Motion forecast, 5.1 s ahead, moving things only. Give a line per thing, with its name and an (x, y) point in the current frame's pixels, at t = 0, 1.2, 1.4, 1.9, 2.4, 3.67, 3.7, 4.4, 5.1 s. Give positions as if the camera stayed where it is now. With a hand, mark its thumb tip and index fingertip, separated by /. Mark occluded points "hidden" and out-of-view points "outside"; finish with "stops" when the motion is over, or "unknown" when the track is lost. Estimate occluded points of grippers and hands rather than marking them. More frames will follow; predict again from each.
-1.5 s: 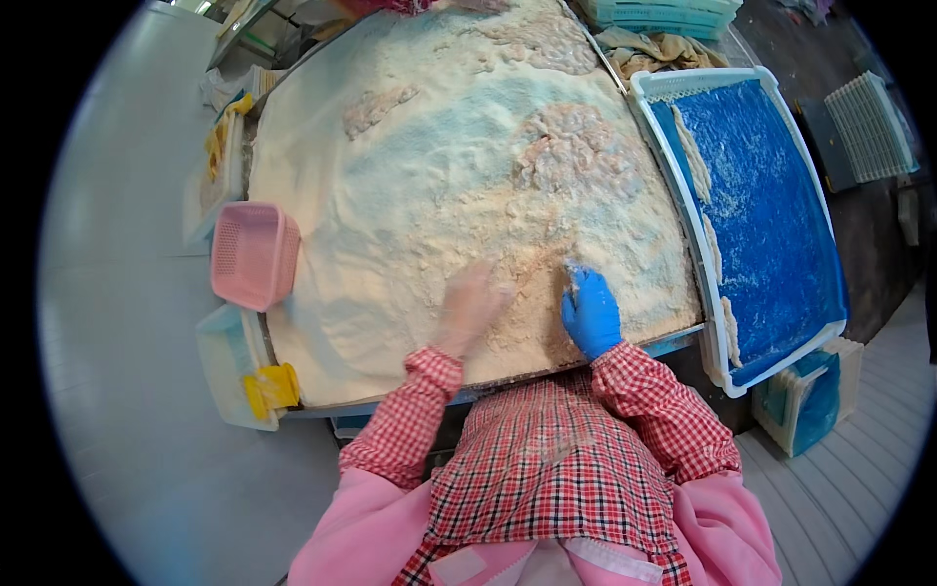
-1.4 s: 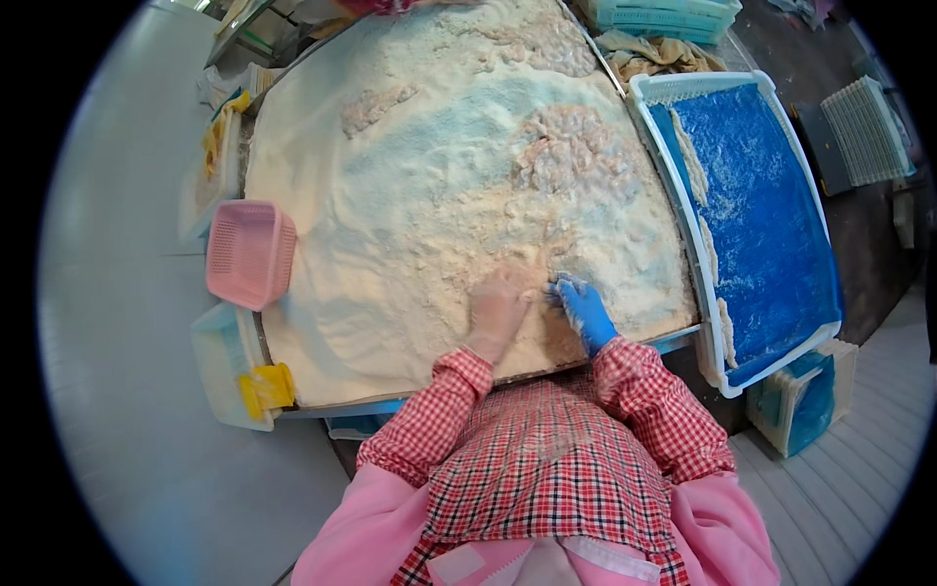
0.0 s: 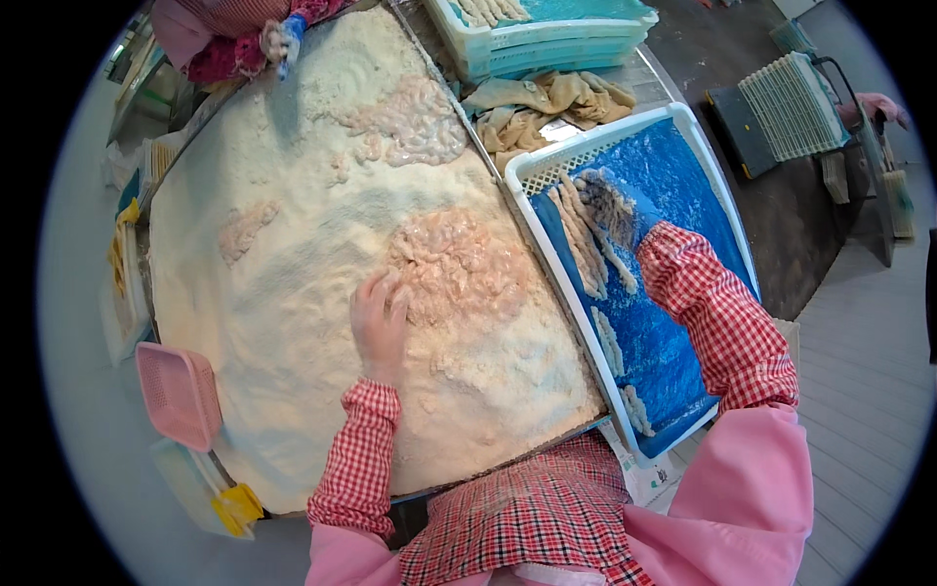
floured meat strip: hidden (414, 399) (416, 382) (435, 388) (447, 417) (615, 326) stops
floured meat strip: hidden hidden hidden hidden hidden (439, 331) (447, 336) (363, 353) (342, 356)
left hand: (406, 301)/(394, 277) (401, 389)/(387, 365) (383, 391)/(381, 369) (437, 389)/(425, 367) (461, 413)/(445, 374) (441, 360)/(433, 347) (452, 351)/(443, 337) (363, 384)/(346, 367) (336, 358)/(333, 354)
right hand: (599, 173)/(582, 181) (435, 412)/(422, 386) (482, 392)/(468, 377) (443, 365)/(433, 364) (448, 375)/(432, 358) (615, 360)/(614, 333) (588, 370)/(588, 338) (452, 378)/(438, 360) (436, 407)/(423, 386)

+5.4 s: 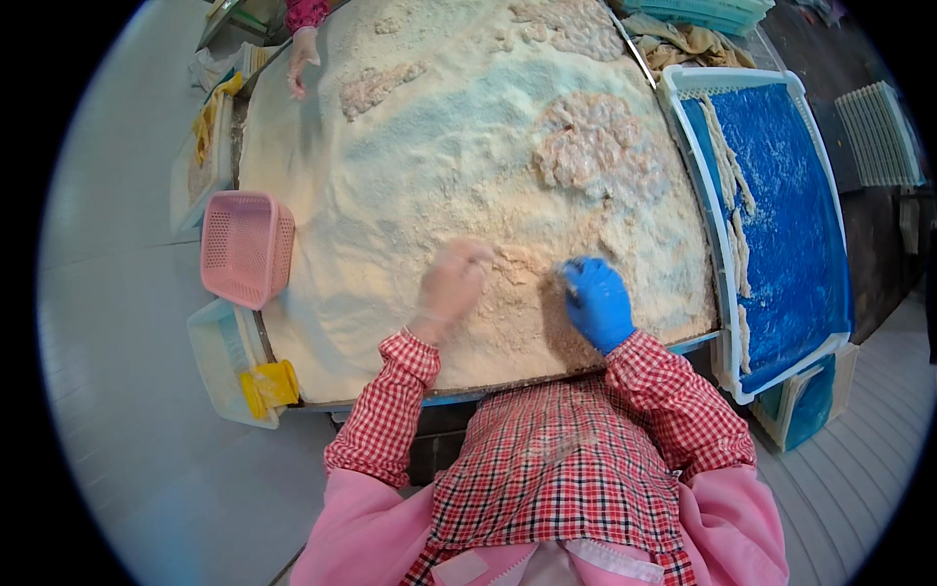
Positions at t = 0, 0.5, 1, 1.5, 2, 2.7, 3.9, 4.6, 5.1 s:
floured meat strip: (515, 261) (525, 259) (517, 277) (528, 308) (545, 278) (563, 277) (747, 330) stops
floured meat strip: hidden hidden hidden hidden hidden hidden (536, 134) (525, 216) (519, 272)
left hand: (487, 265)/(484, 253) (508, 273)/(496, 254) (479, 261)/(465, 243) (523, 319)/(527, 311) (545, 281)/(533, 258) (566, 236)/(552, 199) (555, 138)/(544, 128) (508, 251)/(509, 229) (495, 294)/(500, 281)
right hand: (568, 293)/(557, 268) (546, 272)/(547, 262) (534, 307)/(535, 286) (547, 262)/(524, 270) (577, 240)/(548, 238) (601, 260)/(572, 248) (784, 319)/(758, 310) (568, 269)/(562, 239) (556, 299)/(552, 283)

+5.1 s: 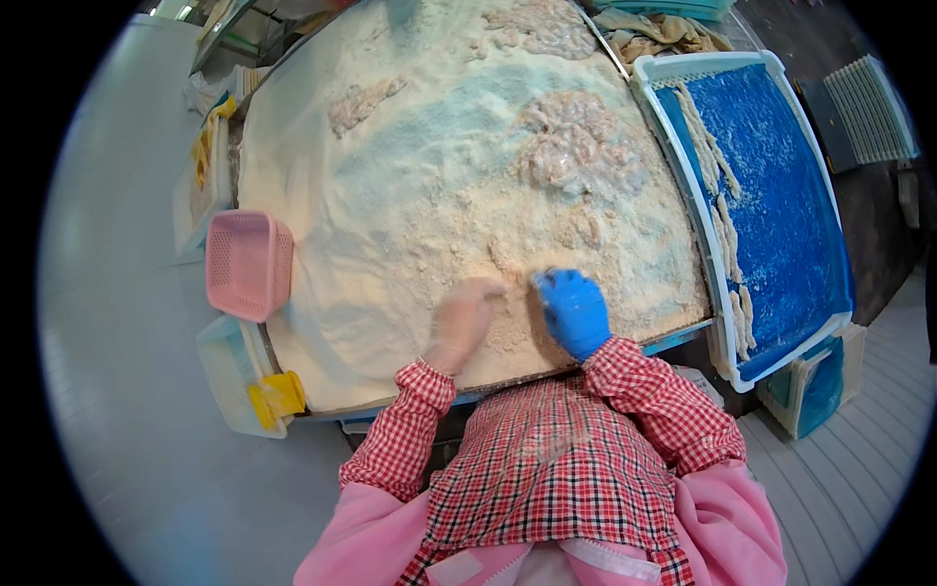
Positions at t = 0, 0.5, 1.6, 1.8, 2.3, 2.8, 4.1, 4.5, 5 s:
floured meat strip: (509, 272) (517, 262) (552, 274) (567, 274) (757, 263) (737, 232) stops
floured meat strip: hidden hidden hidden hidden hidden (521, 185) (539, 287) (614, 309) (753, 308)
left hand: (486, 295)/(490, 282) (478, 284)/(481, 265) (541, 248)/(522, 216) (575, 261)/(566, 220) (497, 233)/(487, 199) (517, 194)/(518, 183) (534, 267)/(517, 234) (579, 205)/(555, 169) (537, 145)/(532, 142)
right hand: (545, 297)/(541, 280) (558, 247)/(558, 240) (543, 250)/(522, 236) (603, 275)/(592, 230) (758, 219)/(739, 232) (771, 246)/(752, 246) (550, 270)/(540, 259) (626, 278)/(608, 281) (786, 293)/(767, 284)

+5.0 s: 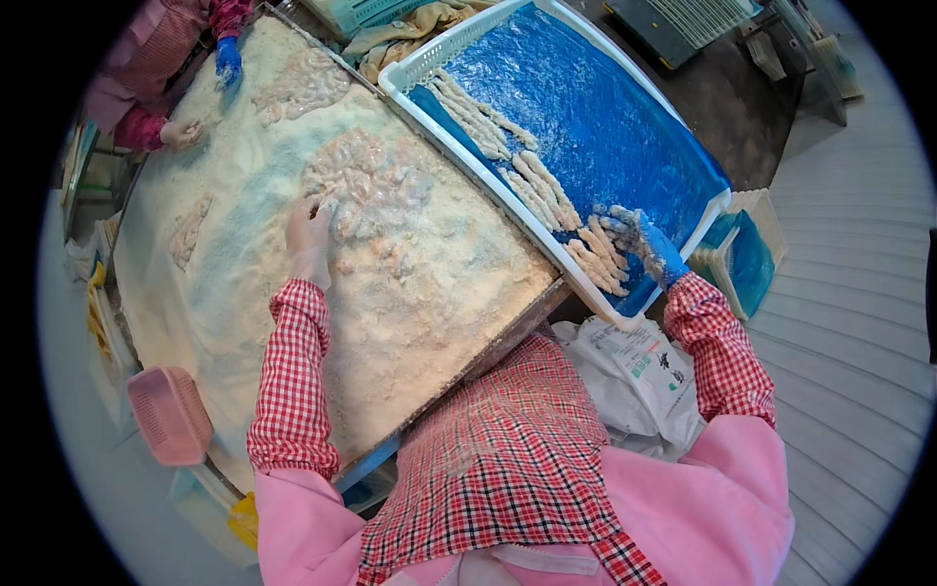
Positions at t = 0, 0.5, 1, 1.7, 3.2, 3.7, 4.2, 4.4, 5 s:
floured meat strip: (325, 202) (362, 302) (359, 310) (388, 337) (510, 115) (518, 121) stops
floured meat strip: hidden hidden hidden hidden hidden (336, 228) (366, 321) (356, 309) (378, 333)
left hand: (328, 204)/(326, 202) (325, 319)/(318, 311) (352, 338)/(338, 320) (380, 356)/(361, 335) (336, 234)/(323, 215) (333, 227)/(328, 221) (346, 339)/(327, 329) (356, 331)/(343, 319) (363, 361)/(348, 348)
right hand: (636, 210)/(616, 210) (622, 235)/(620, 214) (384, 323)/(374, 284) (394, 333)/(390, 336) (471, 50)/(471, 72) (532, 84)/(526, 104) (456, 204)/(450, 161) (403, 291)/(389, 258) (406, 333)/(400, 320)

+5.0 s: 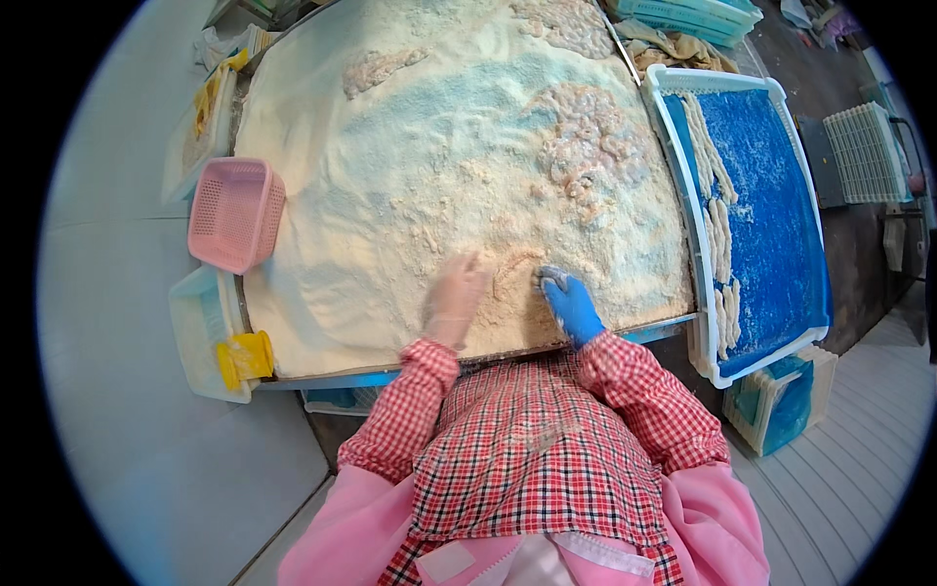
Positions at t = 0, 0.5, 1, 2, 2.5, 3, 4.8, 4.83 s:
floured meat strip: (512, 265) (528, 269) (521, 240) (555, 303) (742, 313) (728, 315) hidden hidden
floured meat strip: hidden hidden hidden hidden hidden (546, 223) (551, 246) (557, 256)
left hand: (488, 280)/(479, 261) (524, 272)/(524, 264) (502, 259)/(497, 244) (577, 270)/(577, 231) (534, 201)/(539, 177) (540, 228)/(548, 220) (547, 259)/(540, 234) (542, 255)/(534, 229)
right hand: (541, 280)/(539, 267) (541, 254)/(535, 246) (561, 256)/(562, 227) (582, 274)/(561, 264) (777, 301)/(753, 294) (759, 325)/(756, 319) (580, 214)/(552, 207) (576, 222)/(551, 215)

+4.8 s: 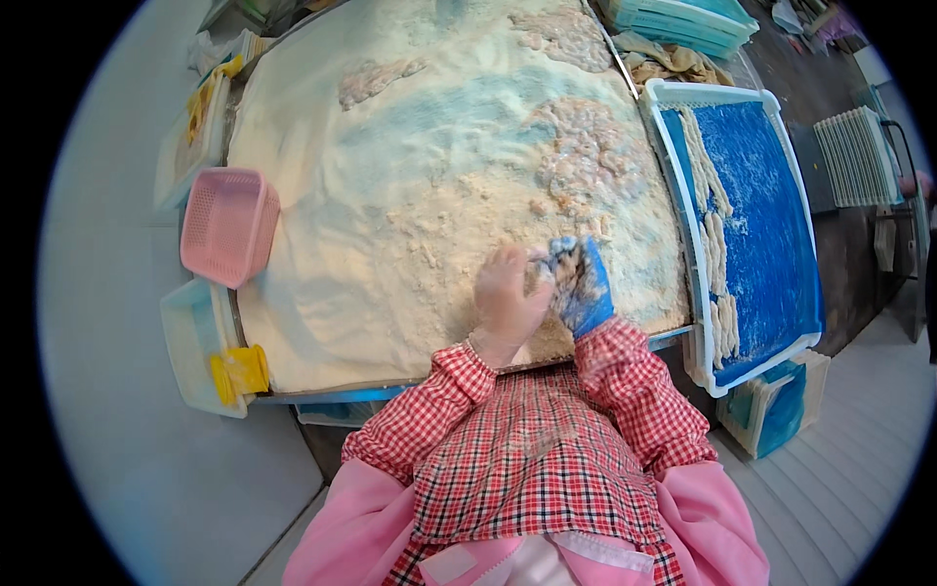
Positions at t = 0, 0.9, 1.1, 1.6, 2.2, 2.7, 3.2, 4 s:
floured meat strip: (558, 272) (563, 294) (568, 295) (568, 287) (558, 303) (652, 329) (743, 338) hidden
left hand: (544, 273)/(536, 246) (498, 251)/(494, 226) (501, 252)/(503, 241) (521, 278)/(520, 248) (574, 292)/(574, 252) (458, 268)/(442, 242) (537, 224)/(528, 187) (620, 265)/(626, 228)
right hand: (577, 239)/(551, 231) (587, 274)/(555, 263) (587, 273)/(560, 266) (583, 253)/(565, 255) (581, 301)/(584, 259) (671, 293)/(649, 298) (766, 307)/(751, 311) (631, 285)/(605, 266)

